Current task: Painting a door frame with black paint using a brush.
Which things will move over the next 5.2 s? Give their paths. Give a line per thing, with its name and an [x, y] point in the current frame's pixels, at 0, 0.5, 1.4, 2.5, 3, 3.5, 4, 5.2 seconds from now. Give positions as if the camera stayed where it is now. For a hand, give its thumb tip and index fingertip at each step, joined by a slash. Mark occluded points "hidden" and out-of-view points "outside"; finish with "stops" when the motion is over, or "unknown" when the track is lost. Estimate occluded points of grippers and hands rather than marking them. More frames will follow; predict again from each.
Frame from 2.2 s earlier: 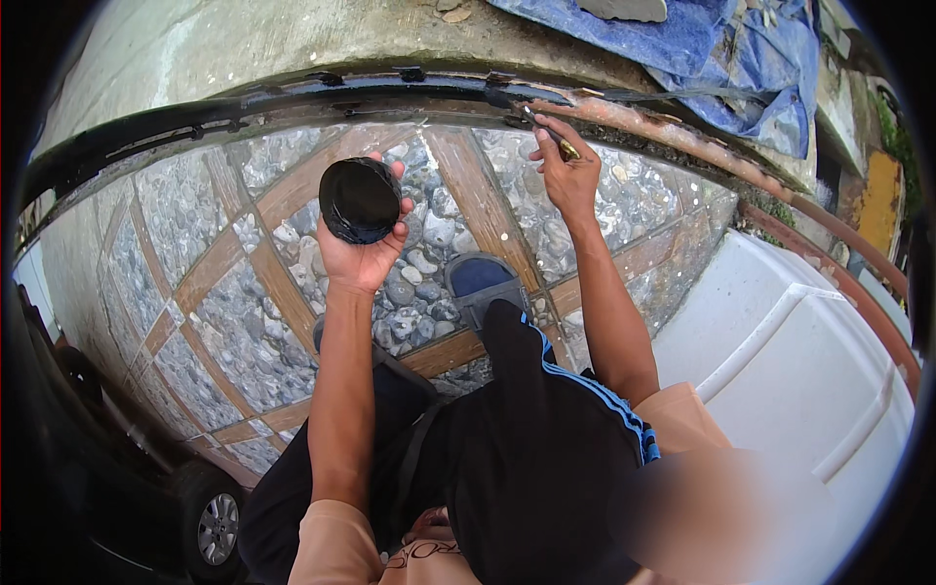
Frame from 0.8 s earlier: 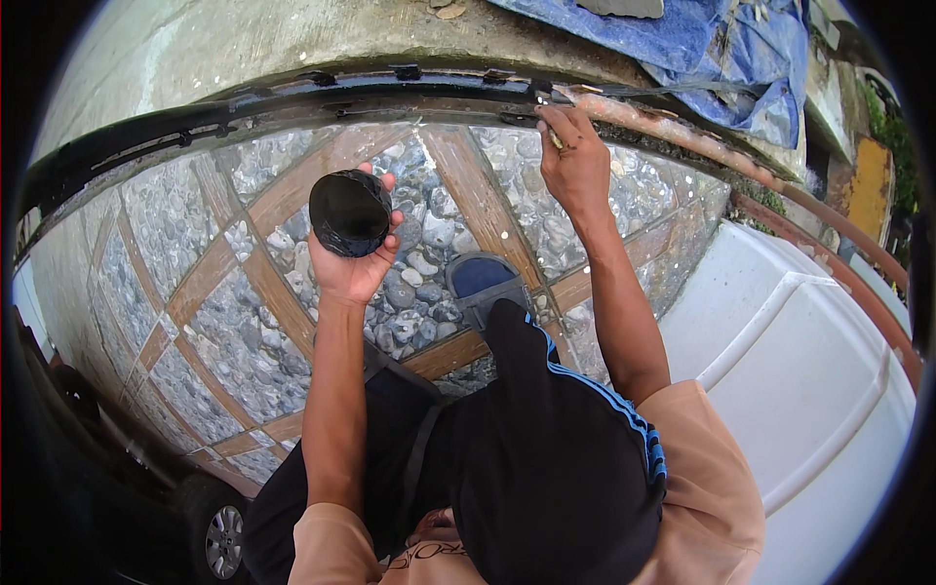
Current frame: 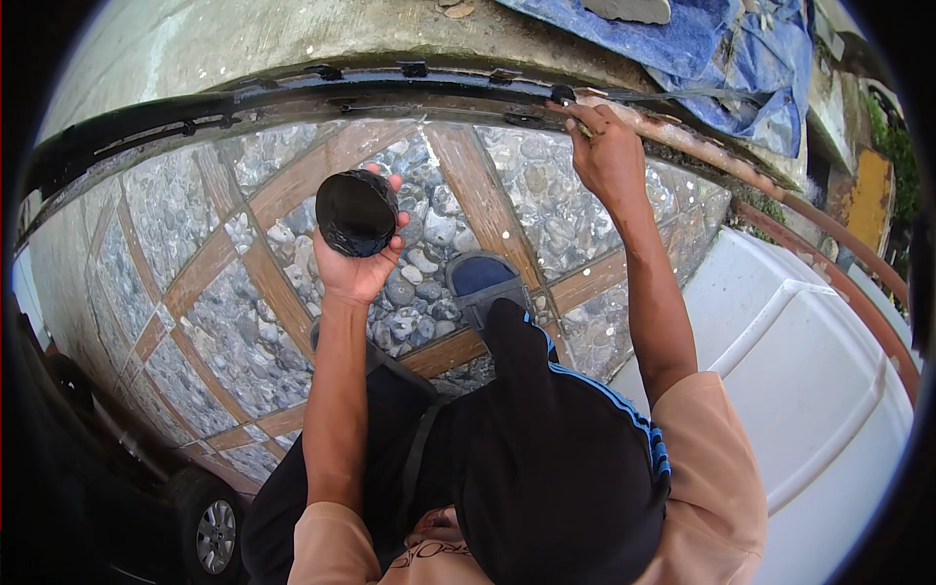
small paintbrush: [573, 114] [594, 147] [590, 131] [560, 126] [553, 133] [591, 125] [622, 154] [575, 112]
left hand: [332, 197]/[370, 165] [335, 194]/[375, 162] [332, 200]/[375, 168] [329, 203]/[371, 170] [340, 197]/[382, 167] [343, 193]/[387, 161] [341, 197]/[383, 166] [348, 193]/[392, 164]
right hand: [567, 123]/[563, 112] [585, 145]/[585, 135] [582, 133]/[579, 121] [546, 129]/[545, 117] [559, 138]/[556, 126] [593, 128]/[590, 116] [619, 150]/[618, 139] [574, 113]/[571, 105]

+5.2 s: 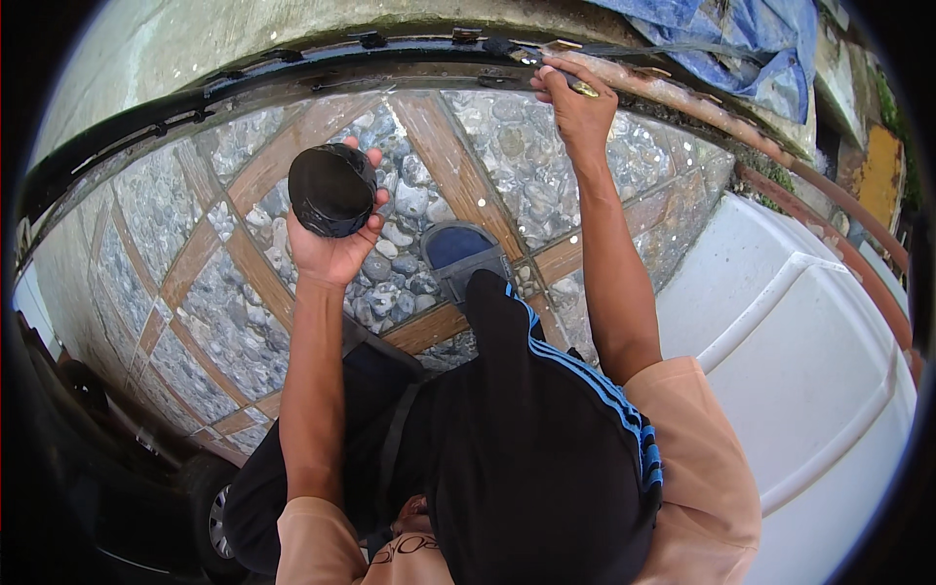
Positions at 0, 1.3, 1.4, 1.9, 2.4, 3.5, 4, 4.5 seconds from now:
cup of black paint: [332, 190] [332, 194] [337, 190] [327, 199] [320, 205] [329, 195] [329, 197] [308, 227]
small paintbrush: [550, 69] [597, 110] [566, 93] [492, 81] [528, 40] [533, 44] [560, 28] [447, 12]
left hand: [306, 172]/[350, 138] [308, 175]/[349, 143] [311, 173]/[354, 140] [299, 183]/[341, 146] [292, 193]/[332, 155] [303, 178]/[346, 142] [301, 183]/[345, 144] [270, 230]/[303, 178]
right hand: [548, 70]/[546, 62] [590, 110]/[587, 96] [568, 97]/[565, 85] [498, 94]/[487, 77] [542, 38]/[535, 29] [542, 43]/[537, 34] [551, 17]/[547, 11] outside

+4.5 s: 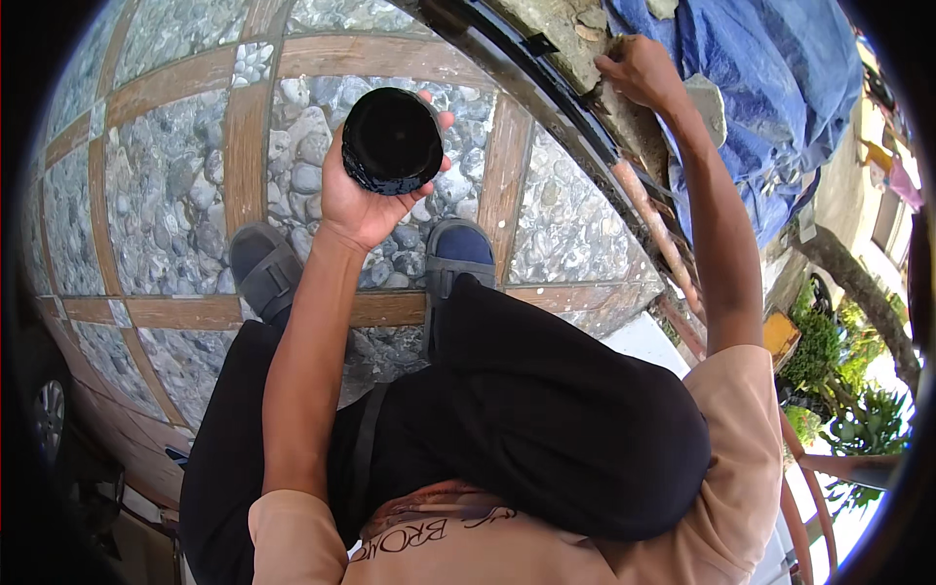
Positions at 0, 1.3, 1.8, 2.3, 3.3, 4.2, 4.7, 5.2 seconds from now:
cup of black paint: [392, 140] [413, 160] [419, 149] [413, 152] [414, 154] [408, 149] stops
small paintbrush: [601, 79] [611, 159] [604, 142] [615, 178] [604, 159] [603, 148] [605, 139] [606, 154]
left hand: [351, 111]/[426, 95] [377, 129]/[445, 117] [400, 115]/[461, 114] [396, 118]/[453, 115] [398, 121]/[454, 118] [394, 117]/[449, 112] stops
right hand: [600, 54]/[620, 57] [606, 158]/[603, 142] [599, 150]/[603, 137] [609, 174]/[615, 158] [602, 167]/[607, 149] [599, 153]/[602, 138] [597, 157]/[599, 141] [601, 167]/[606, 149]

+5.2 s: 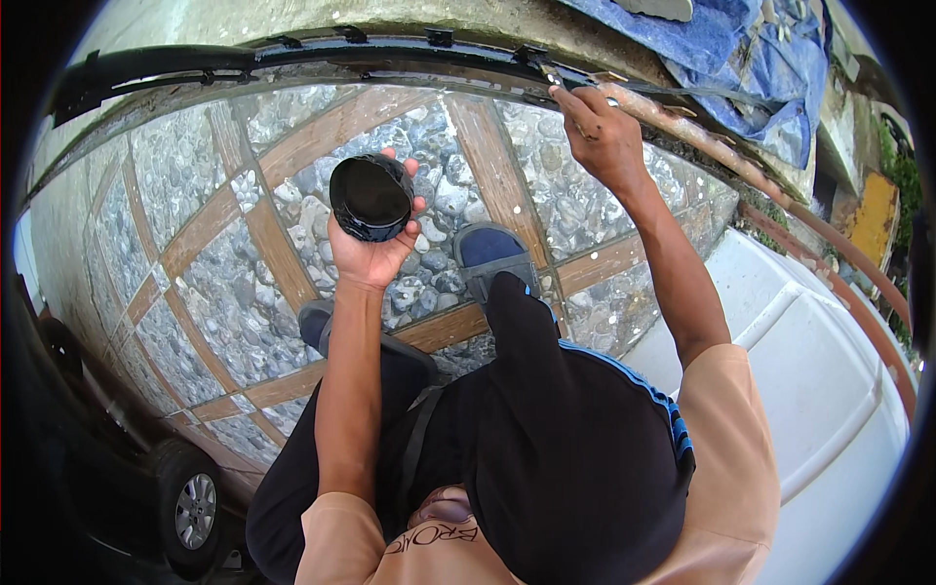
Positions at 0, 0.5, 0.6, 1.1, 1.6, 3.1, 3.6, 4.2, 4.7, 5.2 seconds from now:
small paintbrush: [563, 95] [559, 80] [570, 92] [590, 80] [551, 101] [568, 88] [543, 85] [571, 93] [570, 80] [573, 62]
right hand: [569, 110]/[559, 91] [562, 99]/[554, 78] [568, 102]/[562, 81] [587, 83]/[585, 69] [553, 104]/[552, 91] [565, 103]/[562, 83] [546, 100]/[540, 80] [567, 99]/[562, 83] [574, 83]/[567, 70] [586, 60]/[573, 51]

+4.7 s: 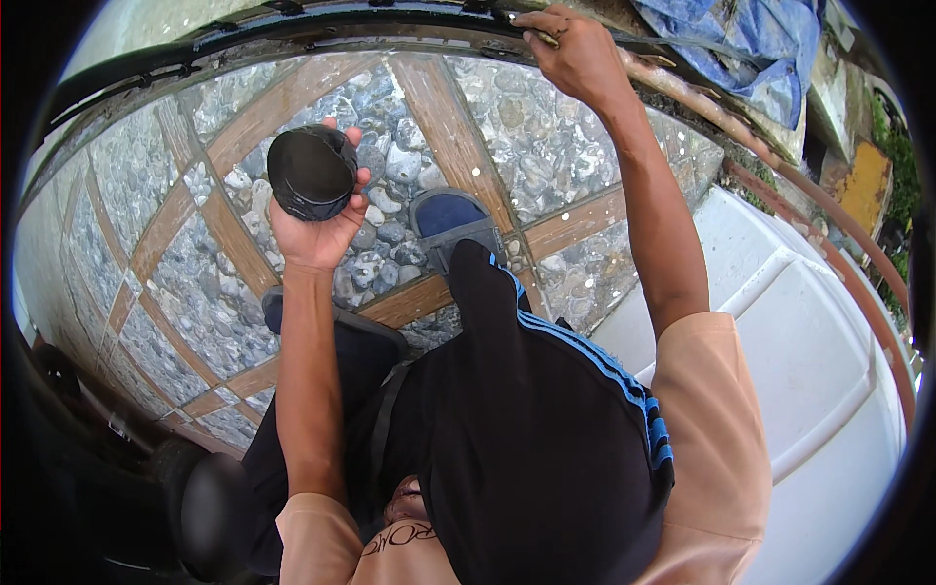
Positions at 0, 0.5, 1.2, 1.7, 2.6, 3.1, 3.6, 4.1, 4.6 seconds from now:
small paintbrush: [529, 28] [532, 9] [574, 7] [602, 45] [604, 57] [510, 53] [511, 52] [493, 38] [489, 33]
right hand: [533, 31]/[525, 18] [546, 6]/outside [572, 9]/[567, 3] [594, 46]/[588, 38] [596, 61]/[593, 48] [513, 64]/[503, 47] [509, 54]/[505, 35] [487, 45]/[486, 27] [483, 45]/[481, 27]

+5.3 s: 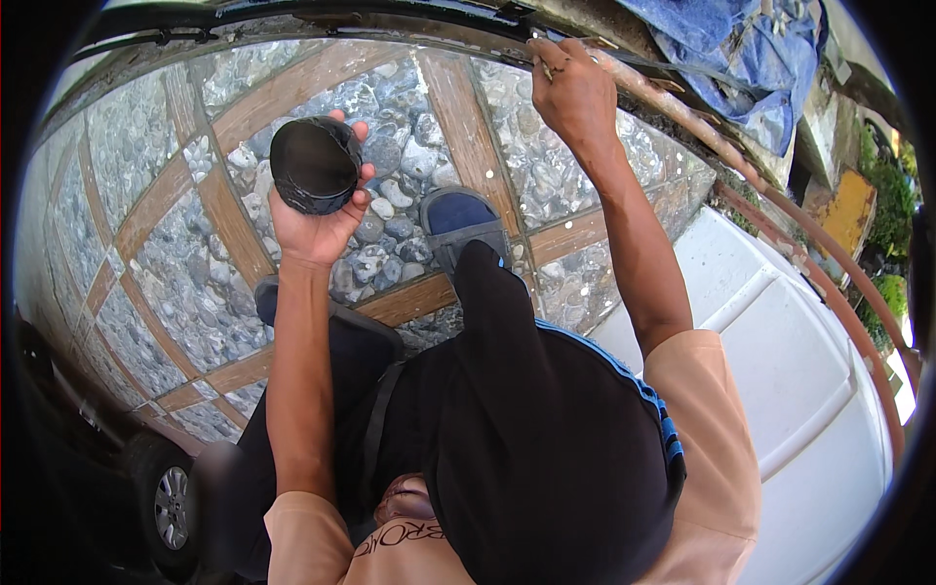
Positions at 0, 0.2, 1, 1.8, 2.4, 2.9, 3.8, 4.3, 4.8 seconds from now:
cup of black paint: [316, 165] [320, 167] [325, 161] [328, 158] [319, 160] [314, 165] [320, 161] [330, 143] [333, 144]
small paintbrush: [538, 48] [532, 47] [532, 53] [542, 57] [534, 46] [532, 50] [536, 56] [496, 28] [473, 5]
left hand: [290, 149]/[339, 113] [295, 148]/[343, 114] [300, 142]/[349, 108] [303, 139]/[352, 106] [293, 144]/[343, 109] [286, 149]/[336, 114] [295, 142]/[342, 109] [305, 122]/[358, 88] [306, 122]/[360, 88]
right hand: [535, 60]/[530, 46] [536, 57]/[528, 44] [530, 57]/[526, 39] [544, 67]/[541, 46] [527, 51]/[529, 34] [526, 50]/[527, 35] [535, 59]/[539, 40] [487, 22]/[486, 14] [482, 3]/outside

